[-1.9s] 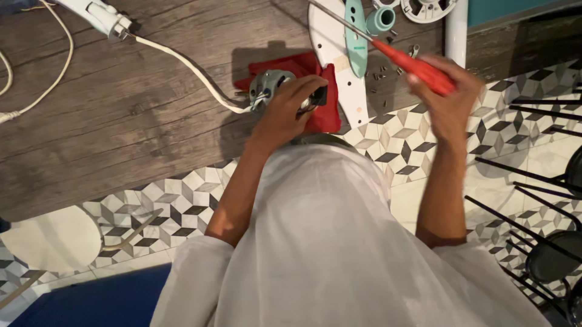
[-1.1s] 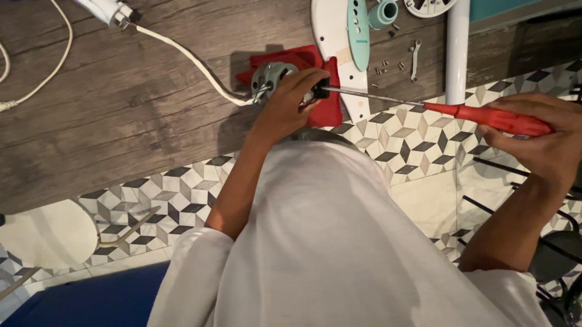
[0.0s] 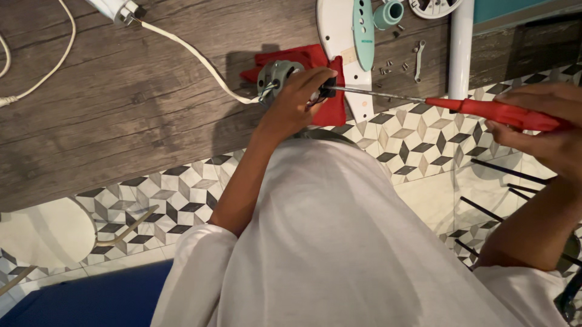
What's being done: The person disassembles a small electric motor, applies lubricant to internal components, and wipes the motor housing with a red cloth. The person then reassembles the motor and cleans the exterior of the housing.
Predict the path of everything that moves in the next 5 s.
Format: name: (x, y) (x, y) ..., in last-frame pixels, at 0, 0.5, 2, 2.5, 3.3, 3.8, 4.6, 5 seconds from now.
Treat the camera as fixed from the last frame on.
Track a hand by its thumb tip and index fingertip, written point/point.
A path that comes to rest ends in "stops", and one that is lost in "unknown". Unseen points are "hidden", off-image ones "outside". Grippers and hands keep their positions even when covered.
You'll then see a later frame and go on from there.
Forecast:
red-handled screwdriver: (440, 103) (445, 86) (447, 79) (446, 83) stops
right hand: (486, 128)/(499, 108) (504, 103)/(514, 58) (532, 100)/(527, 109) (529, 92)/(531, 100) (522, 99)/(527, 95) (519, 102)/(518, 100) (517, 103)/(525, 89) (511, 97)/(504, 92)

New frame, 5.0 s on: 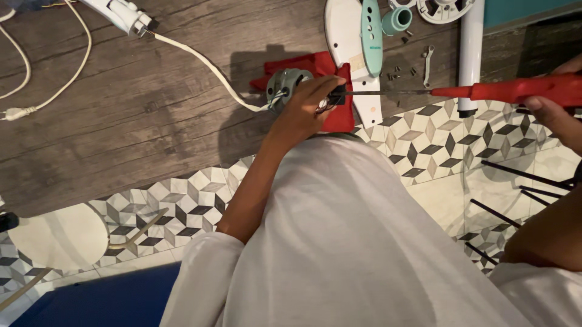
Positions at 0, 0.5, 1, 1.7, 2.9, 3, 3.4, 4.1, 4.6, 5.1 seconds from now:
red-handled screwdriver: (453, 92) (456, 88) (437, 19) (303, 55) (304, 49) stops
grey metal fan motor: (296, 89) (294, 90) (292, 90) (292, 92) (299, 96) (300, 96) (301, 94) (308, 106) (265, 77) (263, 64)
left hand: (330, 111)/(341, 80) (330, 110)/(340, 79) (330, 113)/(337, 81) (332, 113)/(337, 77) (280, 127)/(271, 92) (279, 123)/(273, 89) (277, 122)/(270, 91) (289, 126)/(274, 87) (243, 104)/(235, 61) (237, 67)/(243, 40)
right hand: (519, 104)/(513, 97) (530, 93)/(536, 90) (515, 31)/(529, 25) (333, 72)/(343, 72) (304, 112)/(301, 77) (301, 113)/(298, 81) (306, 114)/(303, 78) (306, 112)/(299, 72) (268, 96)/(275, 57) (246, 88)/(275, 58)

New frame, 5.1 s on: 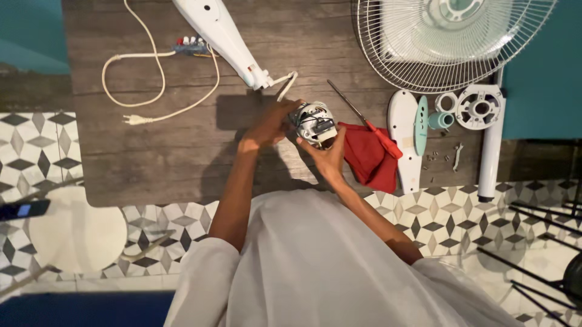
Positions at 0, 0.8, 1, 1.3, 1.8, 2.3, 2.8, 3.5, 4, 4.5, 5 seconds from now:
grey metal fan motor: (315, 124) (309, 105) (308, 103) (307, 101) (308, 104) (302, 108) (301, 107) (300, 106) (290, 110) (266, 112) (265, 122)
left hand: (292, 121)/(302, 104) (297, 124)/(296, 91) (303, 128)/(296, 90) (309, 126)/(297, 85) (317, 117)/(303, 89) (312, 124)/(297, 90) (306, 121)/(296, 91) (312, 118)/(296, 90) (291, 128)/(283, 97) (256, 132)/(255, 102) (252, 153)/(255, 110)
right hand: (299, 138)/(326, 123) (299, 124)/(331, 114) (300, 125)/(328, 115) (296, 120)/(323, 114) (300, 129)/(323, 121) (293, 129)/(315, 121) (293, 126)/(316, 119) (294, 131)/(316, 122) (290, 136)/(311, 129) (277, 141)/(287, 139) (297, 131)/(284, 133)

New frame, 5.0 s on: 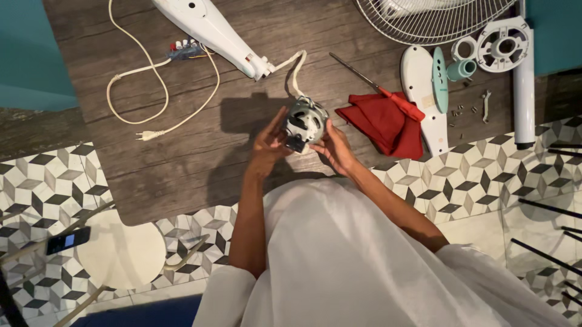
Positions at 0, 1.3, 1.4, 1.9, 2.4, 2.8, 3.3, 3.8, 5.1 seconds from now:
grey metal fan motor: (305, 124) (354, 120) (357, 117) (354, 103) (341, 82) stops
red cloth: (384, 124) (384, 124) (384, 124) (384, 124) (384, 124) (384, 124) (384, 124) (364, 80) (295, 24)
white vented motor housing: hidden hidden hidden hidden outside outside outside outside (269, 43)
left hand: (292, 154)/(284, 110) (342, 141)/(343, 113) (345, 138)/(347, 111) (346, 112)/(346, 95) outside outside outside outside (291, 65)/(249, 47)
right hand: (330, 121)/(315, 125) (367, 102)/(365, 121) (370, 101)/(366, 117) (369, 85)/(366, 92) (373, 28)/(371, 21) (375, 53)/(374, 43) (378, 82)/(380, 45) (381, 69)/(381, 51) (320, 43)/(308, 16)

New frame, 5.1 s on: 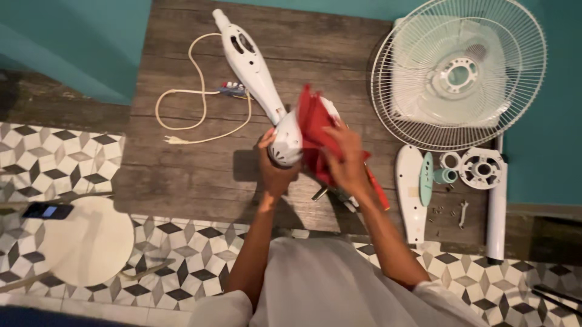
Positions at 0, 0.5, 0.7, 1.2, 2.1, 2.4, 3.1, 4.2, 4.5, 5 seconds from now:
red cloth: (316, 132) (262, 169) (256, 170) (224, 177) (241, 175) (224, 182) (258, 194) (231, 184) (260, 180) (261, 184)
white vented motor housing: (291, 136) (238, 162) (230, 170) (217, 187) (217, 184) (221, 192) (237, 194) (226, 187) (230, 177) (238, 185)
left hand: (303, 159)/(275, 134) (254, 183)/(223, 163) (250, 190)/(218, 172) (235, 202)/(202, 175) (240, 198)/(208, 174) (240, 207)/(214, 180) (244, 216)/(232, 187) (235, 194)/(221, 182) (253, 199)/(227, 178) (259, 208)/(239, 183)
right hand: (330, 150)/(326, 129) (277, 160)/(264, 143) (269, 171)/(259, 158) (239, 183)/(230, 170) (247, 160)/(245, 152) (241, 184)/(236, 173) (262, 174)/(258, 165) (243, 195)/(238, 177) (267, 176)/(265, 162) (269, 176)/(261, 165)

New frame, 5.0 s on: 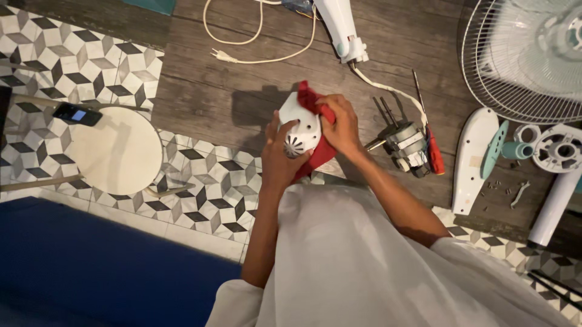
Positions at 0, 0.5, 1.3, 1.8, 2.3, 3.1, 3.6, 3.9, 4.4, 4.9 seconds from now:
red cloth: (320, 127) (316, 129) (330, 133) (323, 113) (321, 108) (317, 123) (314, 158) (319, 144) (350, 83) (368, 101)
white vented motor housing: (299, 125) (295, 129) (304, 124) (299, 122) (301, 119) (281, 127) (289, 117) (303, 107) (312, 110) (317, 114)
left hand: (312, 153)/(296, 122) (306, 156)/(284, 115) (307, 156)/(283, 114) (305, 153)/(282, 111) (306, 150)/(281, 110) (283, 164)/(251, 134) (288, 139)/(268, 101) (306, 138)/(271, 103) (315, 141)/(285, 95) (319, 143)/(299, 101)
right hand: (326, 118)/(320, 104) (311, 115)/(306, 104) (329, 103)/(326, 96) (323, 110)/(318, 98) (323, 109)/(319, 99) (323, 116)/(321, 105) (300, 145)/(299, 132) (307, 144)/(314, 133) (355, 111)/(344, 91) (336, 127)/(329, 111)

